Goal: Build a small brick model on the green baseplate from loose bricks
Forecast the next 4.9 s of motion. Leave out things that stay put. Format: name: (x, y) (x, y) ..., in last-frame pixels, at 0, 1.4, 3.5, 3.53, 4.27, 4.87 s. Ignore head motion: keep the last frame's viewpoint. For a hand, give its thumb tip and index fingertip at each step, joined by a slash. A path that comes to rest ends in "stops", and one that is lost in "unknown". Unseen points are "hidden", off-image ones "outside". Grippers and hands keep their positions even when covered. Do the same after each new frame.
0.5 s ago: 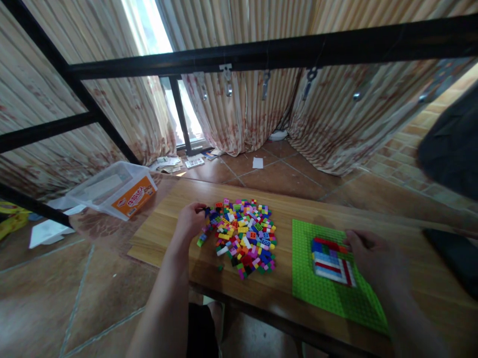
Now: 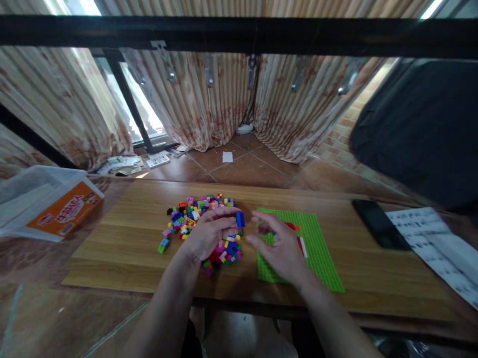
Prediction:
dark blue brick: (240, 220) (265, 229) (273, 221) (276, 220) (307, 222) (305, 220)
dark blue brick: hidden hidden (182, 211) (183, 211) (204, 210) (225, 210)
left hand: (238, 222)/(240, 212) (240, 230)/(242, 226) (183, 218)/(183, 213) (183, 217)/(183, 213) unknown
right hand: (251, 233)/(253, 214) (267, 227)/(261, 222) (273, 225)/(271, 217) (274, 224)/(272, 216) (306, 222)/(302, 220) (308, 221)/(299, 215)

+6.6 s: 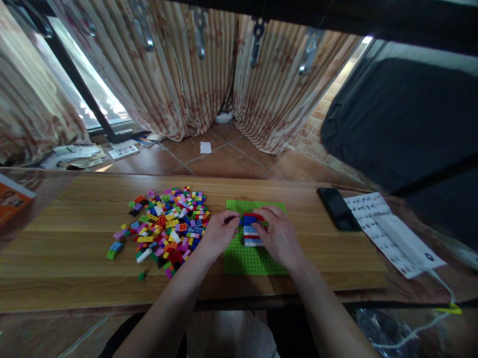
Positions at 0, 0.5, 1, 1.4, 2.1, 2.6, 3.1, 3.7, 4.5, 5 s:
dark blue brick: hidden hidden hidden hidden hidden (231, 213) (253, 227) (250, 225) stops
left hand: (240, 220)/(244, 218) (242, 221)/(246, 221) (236, 221)/(244, 216) (240, 213)/(245, 217) (244, 214)/(246, 217) (232, 210)/(237, 210) (250, 225)/(244, 208) (239, 223)/(242, 217) (243, 223)/(244, 217) (245, 222)/(245, 219)
right hand: (256, 222)/(250, 214) (255, 221)/(253, 220) (260, 214)/(260, 212) (257, 212)/(254, 209) (252, 214)/(250, 215) (280, 200)/(273, 202) (248, 229)/(242, 222) (255, 227)/(248, 224) (255, 222)/(253, 226) (255, 223)/(257, 222)

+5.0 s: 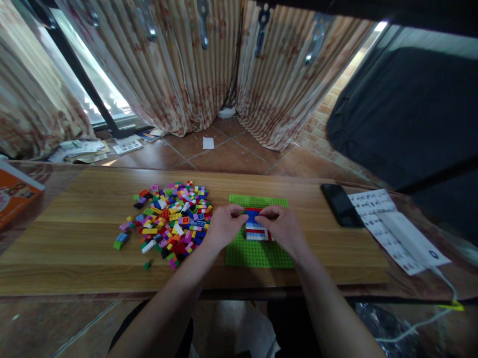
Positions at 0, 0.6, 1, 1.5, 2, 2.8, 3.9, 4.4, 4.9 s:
light blue brick: (199, 218) (199, 218) (199, 218) (199, 218) (199, 218) (251, 196) (261, 216) stops
left hand: (246, 217)/(246, 213) (246, 216)/(247, 216) (223, 198)/(226, 201) (152, 182)/(159, 184) (157, 186)/(160, 187) (211, 200)/(212, 199) (246, 215)/(250, 213) (245, 216)/(249, 207) (246, 218)/(249, 209)
right hand: (257, 217)/(258, 217) (261, 210)/(264, 214) (276, 188)/(274, 198) (211, 227)/(204, 224) (200, 231)/(198, 227) (250, 199)/(251, 197) (264, 211)/(263, 214) (262, 214)/(263, 212) (259, 215)/(264, 209)

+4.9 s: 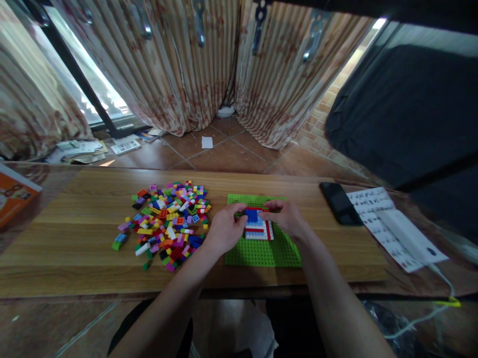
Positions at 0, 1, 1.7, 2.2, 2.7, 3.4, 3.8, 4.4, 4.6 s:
small orange brick: (179, 221) (179, 221) (179, 221) (179, 221) (213, 210) (262, 194) (267, 208) (263, 220) (268, 211)
left hand: (245, 217)/(248, 208) (233, 208)/(238, 206) (154, 185)/(157, 183) (141, 188)/(145, 185) (146, 188)/(148, 188) (190, 196)/(191, 194) (212, 197)/(211, 194) (236, 210)/(239, 210) (236, 211)/(240, 211)
right hand: (258, 214)/(263, 208) (278, 189)/(277, 195) (202, 231)/(198, 232) (193, 232)/(190, 234) (178, 225)/(175, 223) (263, 191)/(261, 188) (272, 203)/(269, 204) (265, 218)/(261, 219) (274, 211)/(269, 211)

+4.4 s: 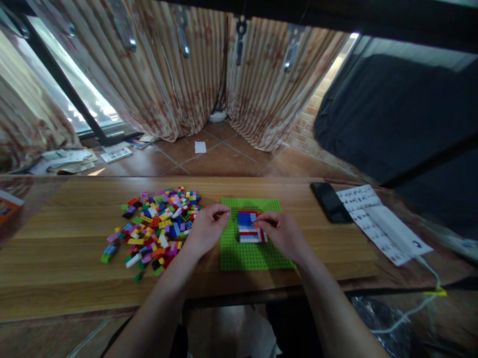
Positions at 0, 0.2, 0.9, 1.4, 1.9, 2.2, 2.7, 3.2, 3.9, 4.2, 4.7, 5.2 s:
small orange brick: (257, 224) (262, 215) (258, 213) stops
small lilac brick: hidden hidden hidden hidden hidden hidden hidden hidden hidden (178, 226) (188, 220) (212, 220)
left hand: (229, 214)/(233, 215) (230, 216)/(234, 216) (237, 221)/(242, 217) (237, 223)/(240, 219) (229, 216)/(234, 215) (195, 200)/(197, 198) (182, 201)/(188, 199) (175, 207)/(182, 204) (178, 225)/(184, 224) (181, 230)/(185, 228) (185, 220)/(191, 222) (210, 219)/(212, 229)
right hand: (259, 222)/(254, 222) (267, 214)/(263, 214) (259, 210)/(257, 212) (258, 210)/(257, 213) unknown

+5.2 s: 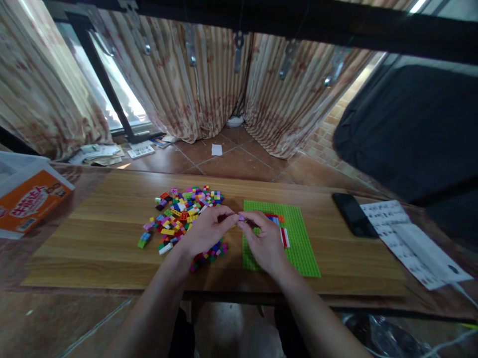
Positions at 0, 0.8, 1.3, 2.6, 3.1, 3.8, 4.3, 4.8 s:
small lilac brick: (241, 218) (281, 222) stops
left hand: (239, 217)/(239, 226) (259, 223)/(261, 228) (259, 224)/(261, 228) (258, 224)/(259, 228) (226, 204)/(229, 210) (189, 192)/(192, 193) (175, 192)/(178, 194) (176, 193)/(178, 197)
right hand: (241, 222)/(236, 217) (283, 221)/(279, 223) (282, 220)/(281, 223) (295, 206)/(298, 216) (302, 198)/(301, 208) (233, 227)/(228, 230) (206, 240)/(199, 238) (186, 244)/(186, 242)

